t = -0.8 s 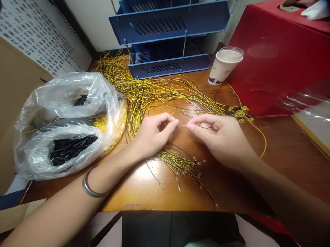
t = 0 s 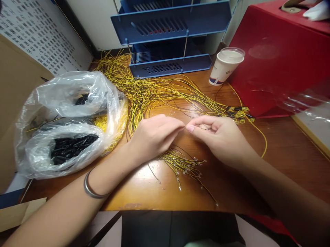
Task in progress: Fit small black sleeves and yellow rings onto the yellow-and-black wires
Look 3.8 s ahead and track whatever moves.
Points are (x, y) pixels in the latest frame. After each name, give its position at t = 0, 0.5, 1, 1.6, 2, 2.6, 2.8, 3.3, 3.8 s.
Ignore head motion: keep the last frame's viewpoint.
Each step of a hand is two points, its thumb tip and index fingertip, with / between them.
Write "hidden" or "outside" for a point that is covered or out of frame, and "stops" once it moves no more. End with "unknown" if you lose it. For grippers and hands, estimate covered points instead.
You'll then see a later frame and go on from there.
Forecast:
yellow-and-black wire: (186, 127) (184, 128) (182, 132) (186, 126) (187, 126) (185, 128) (184, 129) (182, 132) (186, 126)
left hand: (180, 130)/(184, 128) (181, 129)/(181, 132) (180, 132)/(179, 135) (180, 129)/(183, 125) (181, 130)/(183, 128) (180, 130)/(180, 130) (181, 130)/(180, 134) (180, 132)/(179, 136) (179, 129)/(183, 126)

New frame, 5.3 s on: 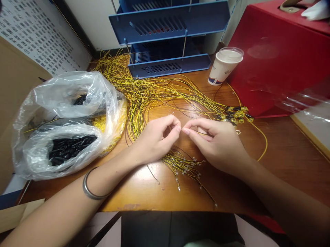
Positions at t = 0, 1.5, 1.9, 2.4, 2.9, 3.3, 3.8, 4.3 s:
left hand: (181, 128)/(177, 134) (174, 131)/(183, 129) (178, 131)/(182, 131) (182, 127)/(178, 132) (181, 124)/(176, 130) (180, 121)/(174, 130) (180, 118)/(172, 135) (176, 115)/(178, 125)

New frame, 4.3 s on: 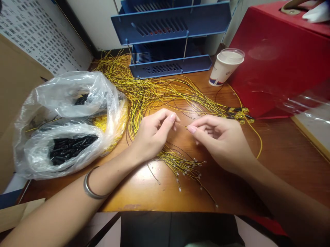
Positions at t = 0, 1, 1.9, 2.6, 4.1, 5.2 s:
left hand: (177, 116)/(179, 125) (182, 128)/(185, 130) (181, 125)/(182, 129) (177, 120)/(179, 124) (180, 128)/(181, 130) (181, 130)/(182, 127)

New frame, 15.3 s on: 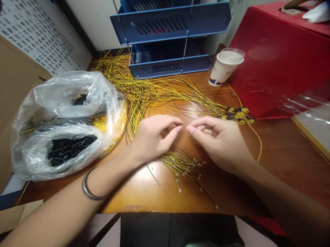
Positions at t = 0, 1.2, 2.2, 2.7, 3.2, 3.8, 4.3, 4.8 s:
left hand: (180, 129)/(182, 128) (183, 130)/(181, 134) (177, 132)/(181, 132) (183, 131)/(181, 136) (181, 129)/(180, 134) (175, 133)/(184, 129) (176, 132)/(178, 133) (181, 132)/(180, 134)

